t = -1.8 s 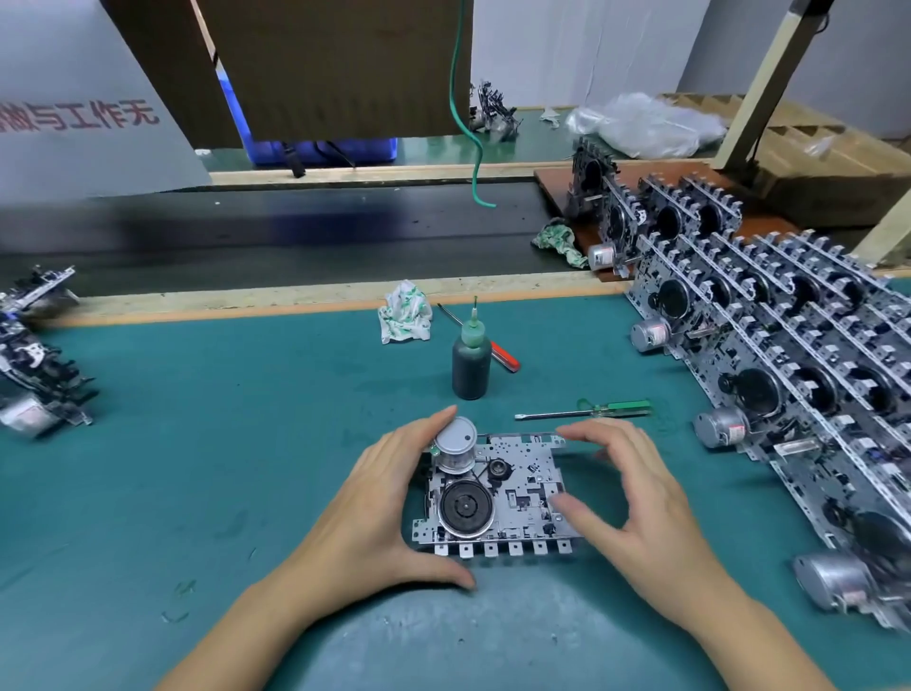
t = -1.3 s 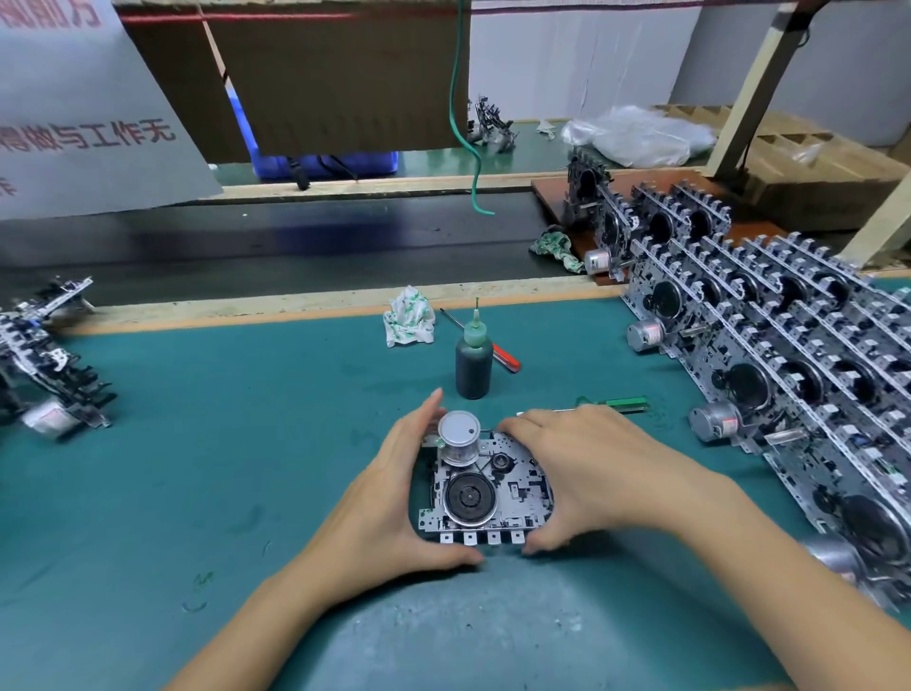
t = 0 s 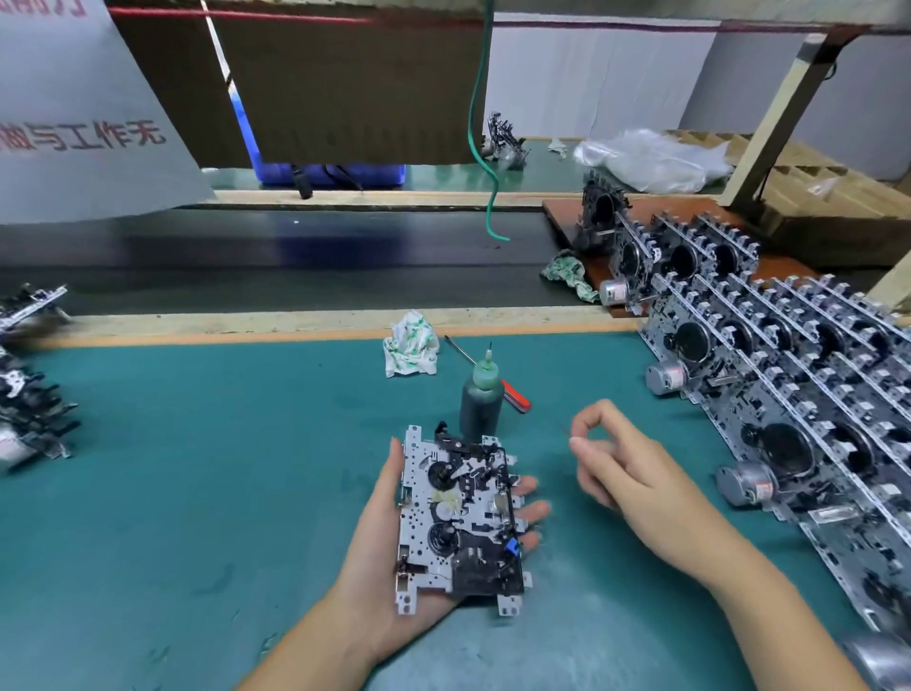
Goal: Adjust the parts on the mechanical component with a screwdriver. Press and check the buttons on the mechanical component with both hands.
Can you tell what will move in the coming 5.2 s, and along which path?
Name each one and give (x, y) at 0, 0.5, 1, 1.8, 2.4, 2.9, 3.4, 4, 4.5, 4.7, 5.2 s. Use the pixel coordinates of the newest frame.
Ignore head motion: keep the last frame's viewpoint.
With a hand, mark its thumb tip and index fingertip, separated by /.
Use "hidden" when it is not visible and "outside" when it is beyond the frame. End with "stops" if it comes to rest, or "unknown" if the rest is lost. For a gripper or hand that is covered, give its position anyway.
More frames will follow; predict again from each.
metal cassette mechanism with motor: (458, 521) (457, 514) (463, 516) (464, 515) (469, 507) (466, 507) (472, 573) (502, 519) stops
green-handled screwdriver: hidden hidden hidden hidden (608, 536) (595, 491) (602, 493) stops
left hand: (405, 436)/(509, 469) (408, 432)/(457, 464) (414, 430)/(468, 466) (421, 428)/(512, 474) (403, 429)/(507, 475) (396, 423)/(520, 485) (441, 440)/(505, 538) (506, 602)/(433, 525) (502, 558)/(403, 580) (503, 592)/(406, 584) (480, 565)/(397, 579)
right hand: (564, 442)/(574, 456) (503, 521)/(534, 576) (499, 520)/(548, 590) (508, 503)/(576, 591) (537, 466)/(574, 555) (551, 446)/(552, 497) (534, 607)/(526, 521) (543, 581)/(598, 560) (532, 586)/(597, 564) (533, 567)/(595, 557) (533, 583)/(602, 566)

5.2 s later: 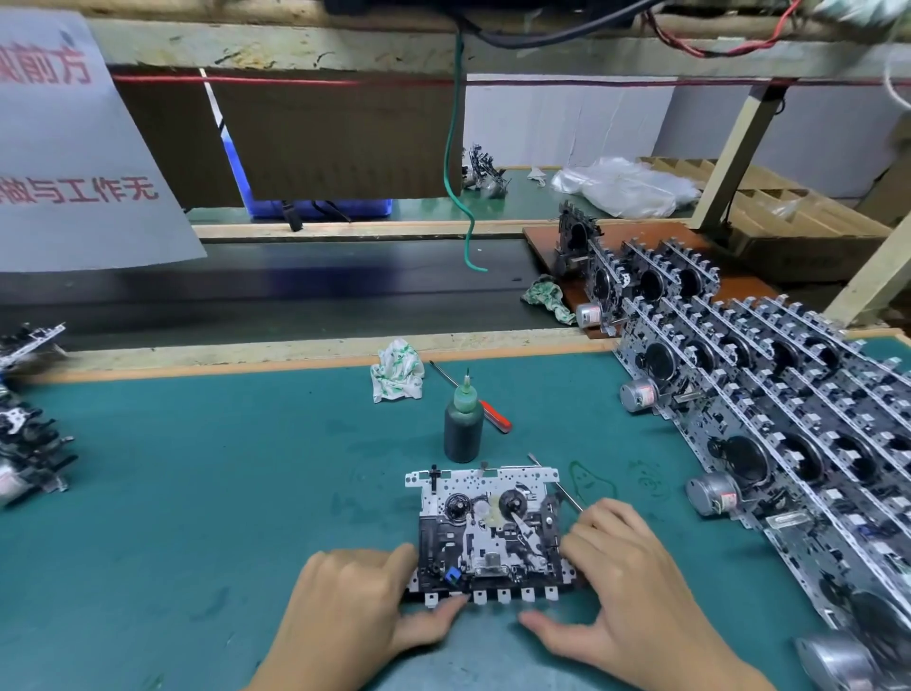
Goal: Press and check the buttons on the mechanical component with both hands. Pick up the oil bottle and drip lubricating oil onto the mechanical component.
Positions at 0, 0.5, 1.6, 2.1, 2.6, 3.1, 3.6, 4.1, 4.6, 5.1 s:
metal cassette mechanism with motor: (488, 534) (495, 536) (491, 540) (499, 546) (490, 540) (452, 511) (443, 503) (438, 501) stops
dark oil bottle with green nozzle: (463, 425) (463, 425) (463, 425) (463, 425) (463, 425) (463, 425) (443, 398) (582, 444) (574, 502) (568, 502)
left hand: (462, 580)/(385, 598) (462, 597)/(392, 600) (485, 639)/(394, 615) (490, 647)/(394, 616) (480, 604)/(384, 607) (460, 585)/(376, 594) (455, 585)/(398, 539) (450, 572)/(374, 585) (449, 568)/(367, 588) (453, 562)/(373, 591)
right hand: (514, 596)/(579, 578) (522, 604)/(590, 584) (524, 592)/(587, 585) (519, 604)/(592, 593) (528, 595)/(581, 579) (540, 525)/(544, 483) (422, 416)/(429, 392) (565, 440)/(577, 418) (571, 477)/(578, 488) (562, 475)/(568, 487)

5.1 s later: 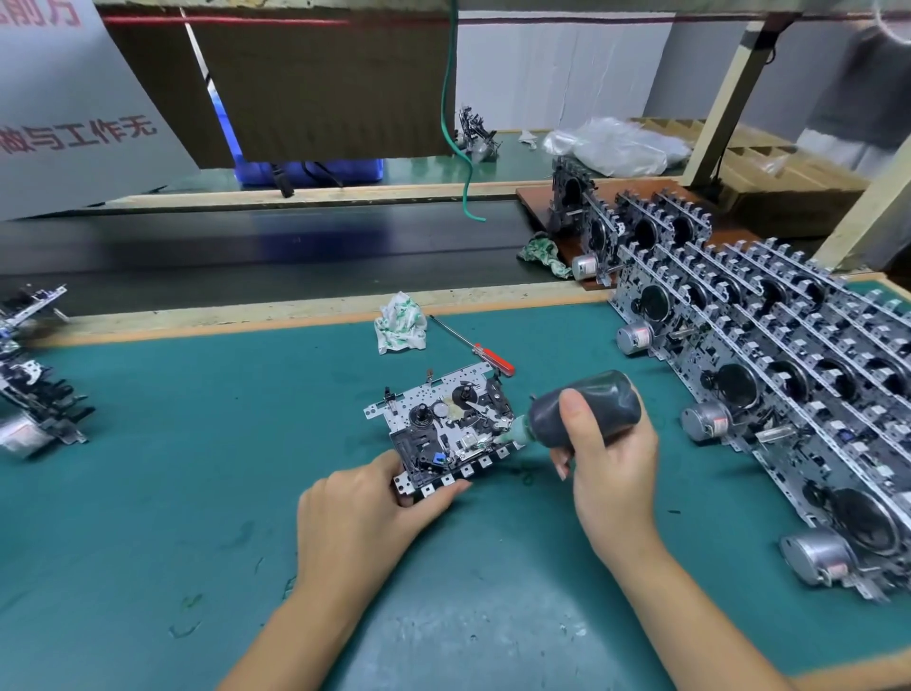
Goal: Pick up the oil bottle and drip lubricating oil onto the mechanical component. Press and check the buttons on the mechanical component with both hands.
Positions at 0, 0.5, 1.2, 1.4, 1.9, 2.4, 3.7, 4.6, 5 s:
metal cassette mechanism with motor: (448, 429) (449, 430) (447, 434) (445, 432) (477, 441) (482, 522) (486, 533) (486, 536) (496, 543)
dark oil bottle with green nozzle: (575, 413) (577, 414) (579, 359) (567, 363) stops
left hand: (466, 486)/(392, 513) (474, 485)/(383, 510) (469, 504)/(389, 516) (466, 492)/(384, 512) (439, 435)/(390, 509) (466, 479)/(422, 469) (485, 502)/(515, 486) (491, 494)/(519, 453) (493, 511)/(517, 461)
right hand: (568, 392)/(573, 408) (568, 391)/(573, 410) (557, 359)/(571, 327) (560, 353)/(591, 321) (516, 440)/(534, 439) (515, 528)/(513, 468) (528, 551)/(540, 519) (528, 541)/(548, 516) (517, 503)/(547, 474)

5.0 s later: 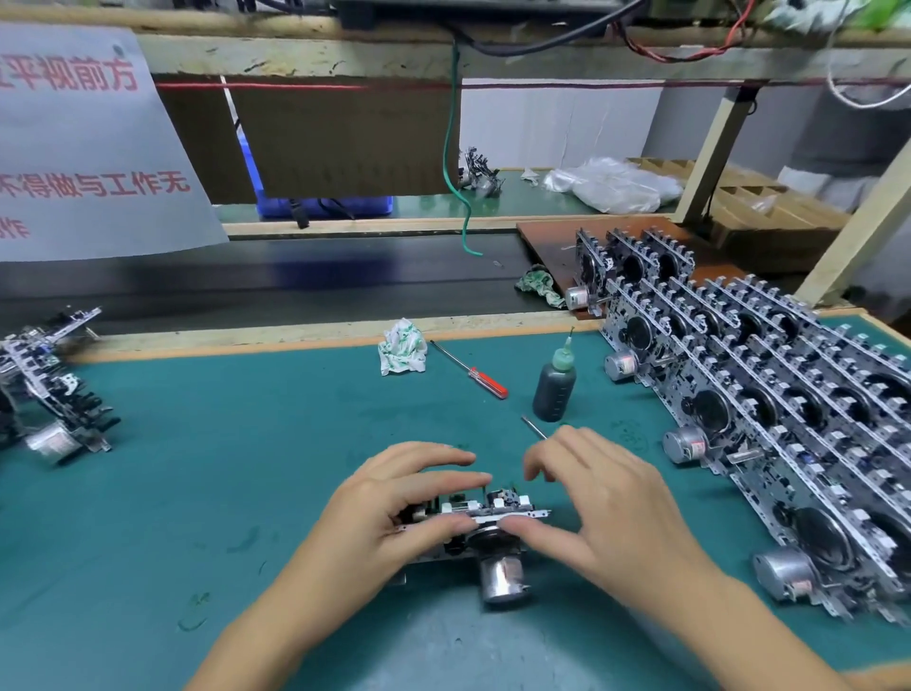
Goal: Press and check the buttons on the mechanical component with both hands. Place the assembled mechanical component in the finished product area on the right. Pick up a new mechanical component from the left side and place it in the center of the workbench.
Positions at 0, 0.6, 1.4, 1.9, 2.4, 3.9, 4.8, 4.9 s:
metal cassette mechanism with motor: (470, 533) (677, 426) outside outside outside hidden hidden hidden
metal cassette mechanism with motor: hidden hidden hidden hidden hidden (343, 468) (508, 487) (507, 487)
left hand: (476, 515)/(499, 472) (643, 392)/(622, 387) outside outside (696, 416)/(713, 399) (296, 536)/(300, 490) (489, 557)/(486, 426) (486, 560)/(486, 425)
right hand: (498, 510)/(529, 487) (645, 408)/(678, 426) outside outside (704, 405)/(741, 421) (364, 479)/(357, 444) (576, 487)/(569, 485) (577, 483)/(570, 485)

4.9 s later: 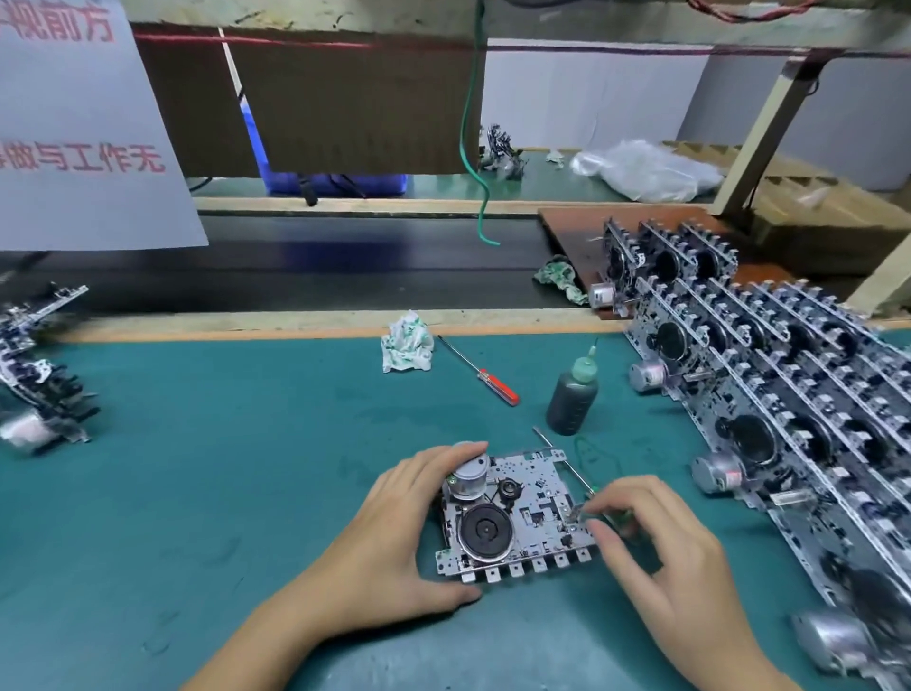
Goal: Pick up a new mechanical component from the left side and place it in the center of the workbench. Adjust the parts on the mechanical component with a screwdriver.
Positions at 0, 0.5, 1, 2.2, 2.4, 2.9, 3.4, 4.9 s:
metal cassette mechanism with motor: (512, 516) (517, 510) (513, 520) (451, 490) (441, 484) (448, 493) (451, 494) (454, 474)
green-handled screwdriver: (584, 482) (584, 482) (584, 482) (584, 482) (584, 482) (584, 499) (551, 533) (583, 496)
left hand: (484, 596)/(492, 445) (508, 589)/(490, 427) (497, 623)/(487, 436) (415, 395)/(529, 439) (398, 406)/(493, 438) (404, 415)/(489, 451) (414, 416)/(493, 460) (365, 405)/(482, 449)
right hand: (593, 519)/(584, 518) (598, 509)/(589, 505) (582, 522)/(585, 490) (469, 548)/(441, 523) (543, 424)/(560, 449) (531, 462)/(535, 494) (493, 502)/(517, 552) (537, 440)/(546, 494)

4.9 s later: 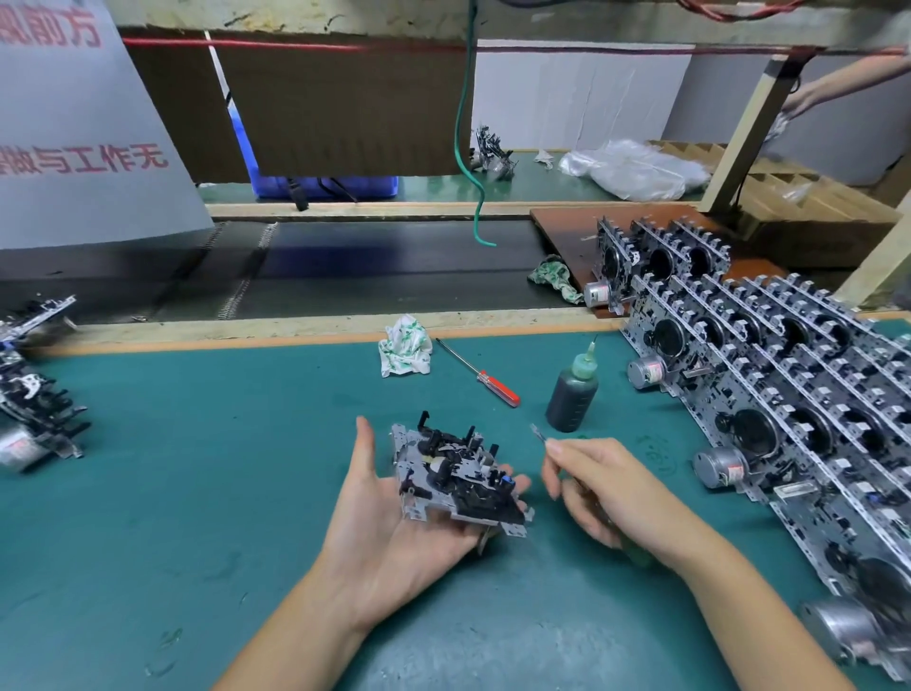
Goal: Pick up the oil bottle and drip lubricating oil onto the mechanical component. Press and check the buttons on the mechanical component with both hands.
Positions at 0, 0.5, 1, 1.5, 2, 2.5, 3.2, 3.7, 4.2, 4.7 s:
metal cassette mechanism with motor: (458, 479) (458, 498) (456, 497) (459, 500) (458, 499) (458, 499) (456, 513) (487, 540) (488, 536) (495, 495)
dark oil bottle with green nozzle: (572, 395) (573, 400) (626, 401) (601, 425) (594, 427) (604, 412) (575, 415) stops
left hand: (366, 411)/(485, 452) (427, 428)/(505, 461) (426, 429)/(504, 461) (425, 430)/(501, 463) (427, 430)/(501, 462) (425, 431)/(502, 466) (426, 410)/(530, 478) (422, 450)/(423, 500) (487, 632)/(398, 614) (490, 561)/(410, 571)
right hand: (541, 441)/(552, 496) (548, 413)/(572, 384) (626, 381)/(626, 392) (584, 389)/(610, 431) (576, 388)/(607, 435) (585, 389)/(582, 408) (578, 455)/(569, 401) (530, 600)/(584, 568) (528, 597)/(584, 576) (529, 567)/(582, 543)

